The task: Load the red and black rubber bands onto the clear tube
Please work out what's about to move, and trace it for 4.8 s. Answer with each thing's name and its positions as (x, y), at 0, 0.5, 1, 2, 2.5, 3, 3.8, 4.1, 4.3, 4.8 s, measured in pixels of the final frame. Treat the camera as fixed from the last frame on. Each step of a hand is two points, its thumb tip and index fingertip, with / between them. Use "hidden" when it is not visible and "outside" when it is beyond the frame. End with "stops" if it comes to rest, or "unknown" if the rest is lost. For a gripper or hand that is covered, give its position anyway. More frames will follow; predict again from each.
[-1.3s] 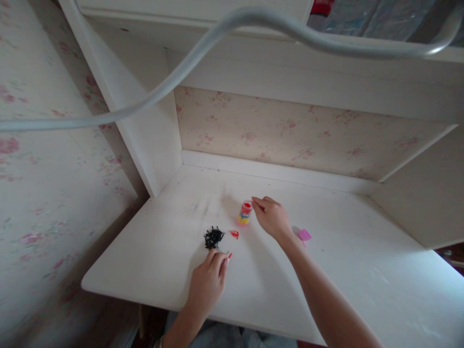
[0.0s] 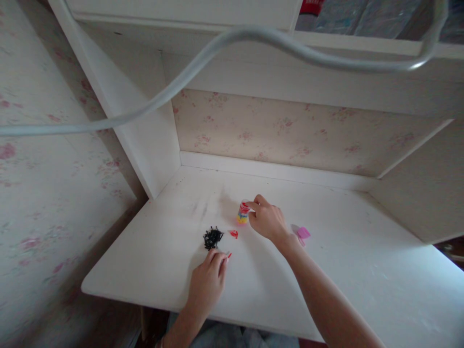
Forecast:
red rubber band: (229, 255) (229, 254) (242, 221) hidden hidden hidden hidden hidden hidden hidden
red rubber band: hidden hidden hidden hidden hidden (254, 202) (244, 203) (244, 202) stops
left hand: (225, 261)/(227, 260) (223, 259)/(226, 258) (241, 223)/(241, 223) (234, 240)/(236, 238) (229, 253)/(232, 251) (229, 258)/(233, 259) stops
right hand: (254, 212)/(245, 205) (261, 214)/(253, 204) (262, 243)/(254, 237) (248, 244)/(246, 239) (246, 240)/(241, 243) (261, 206)/(256, 207) (250, 209)/(244, 204) (247, 210)/(243, 205) (247, 210)/(242, 206) (256, 212)/(247, 200)

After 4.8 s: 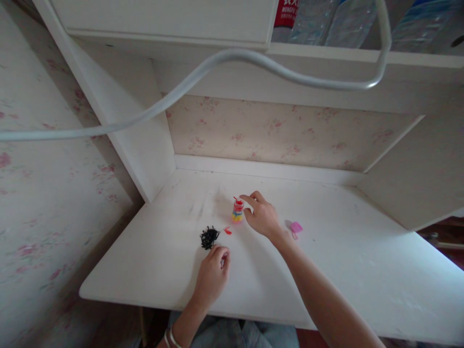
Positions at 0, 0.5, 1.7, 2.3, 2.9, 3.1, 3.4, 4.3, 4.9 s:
left hand: (227, 255)/(232, 257) (230, 243)/(232, 243) (230, 221)/(231, 223) (242, 200)/(243, 199) (232, 205)/(239, 198) (231, 210)/(242, 202) (231, 208)/(242, 204) (228, 203)/(240, 200) (230, 206)/(243, 205)
right hand: (249, 209)/(240, 198) (260, 247)/(252, 240) (259, 246)/(252, 244) stops

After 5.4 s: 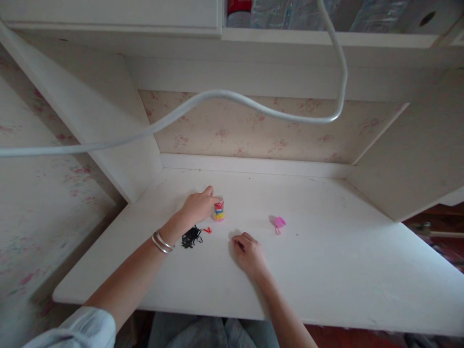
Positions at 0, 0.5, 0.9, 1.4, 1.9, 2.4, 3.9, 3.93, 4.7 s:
red rubber band: hidden hidden hidden (207, 227) (218, 233) (220, 204) hidden hidden hidden
left hand: (210, 203)/(219, 204) (207, 202)/(220, 201) (195, 220)/(206, 214) (197, 264)/(206, 263) (204, 261)/(210, 256) (216, 240)/(217, 234) (214, 207)/(217, 205) (215, 205)/(218, 203) (212, 199)/(218, 199)
right hand: (237, 242)/(231, 242) (238, 243)/(231, 244) (228, 243)/(222, 238) (212, 229)/(211, 232) (224, 234)/(223, 241) (227, 207)/(224, 207) (227, 236)/(223, 238) (227, 236)/(224, 238) (228, 237)/(225, 232)

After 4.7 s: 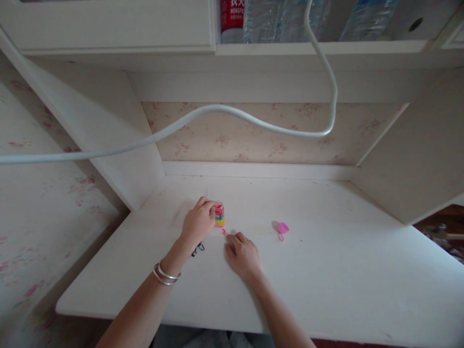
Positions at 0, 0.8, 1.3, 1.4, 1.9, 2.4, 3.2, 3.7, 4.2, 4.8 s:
red rubber band: (224, 232) (224, 232) (224, 230) (225, 230) (224, 233) (225, 226) (216, 201) hidden hidden hidden
left hand: (212, 206)/(218, 206) (217, 205)/(219, 205) (217, 205)/(220, 206) (217, 205)/(220, 205) (206, 211)/(212, 206) (193, 268)/(200, 266) (190, 267)/(197, 265) (192, 268)/(198, 267) stops
right hand: (229, 244)/(227, 239) (230, 244)/(225, 238) (229, 244)/(225, 232) (229, 243)/(226, 232) (230, 238)/(226, 236) (230, 224)/(227, 228) (223, 204)/(217, 202) (223, 215)/(215, 210) (224, 213)/(215, 209) (222, 211)/(219, 197)

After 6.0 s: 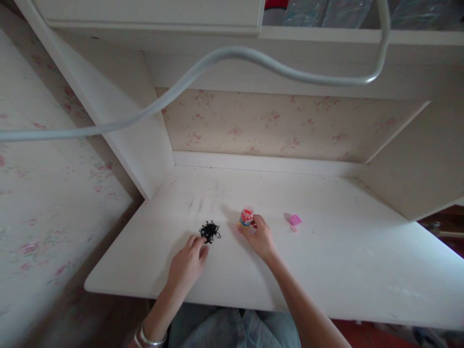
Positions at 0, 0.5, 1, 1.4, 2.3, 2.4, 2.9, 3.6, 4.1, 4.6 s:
black rubber band: hidden hidden hidden (226, 229) (248, 206) (248, 206) (248, 208) (248, 211) (249, 209) hidden
left hand: (205, 247)/(206, 242) (205, 243)/(207, 240) (201, 242)/(203, 241) (199, 242)/(200, 240) (199, 240)/(199, 239) (199, 240)/(199, 239) (199, 241)/(200, 239) (200, 241)/(200, 240) (222, 231)/(223, 230) (249, 206)/(248, 206)
right hand: (241, 225)/(245, 220) (239, 248)/(234, 248) (221, 235)/(217, 235) (231, 234)/(226, 233) (253, 212)/(249, 211) (252, 212)/(249, 211) (256, 212)/(249, 203) (251, 220)/(245, 210) (266, 243)/(261, 238) (269, 244)/(261, 240)

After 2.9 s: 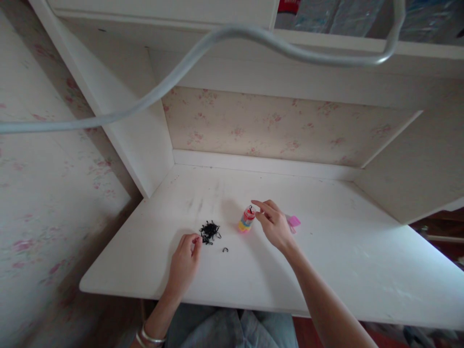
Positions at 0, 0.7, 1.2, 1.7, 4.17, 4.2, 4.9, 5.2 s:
black rubber band: (225, 249) (225, 249) (225, 249) (225, 249) (225, 249) (225, 249) (227, 253) (254, 218)
left hand: (201, 240)/(201, 239) (201, 241)/(201, 239) (225, 230)/(225, 230) (252, 206)/(251, 206) (205, 244)/(209, 242) (203, 243)/(207, 241) (208, 245)/(212, 243) (207, 242)/(210, 241)
right hand: (259, 212)/(251, 203) (253, 220)/(247, 211) (268, 244)/(262, 238) (270, 245)/(262, 240) (272, 279)/(254, 267) (272, 279)/(254, 267) (232, 251)/(228, 256) (259, 219)/(255, 220)

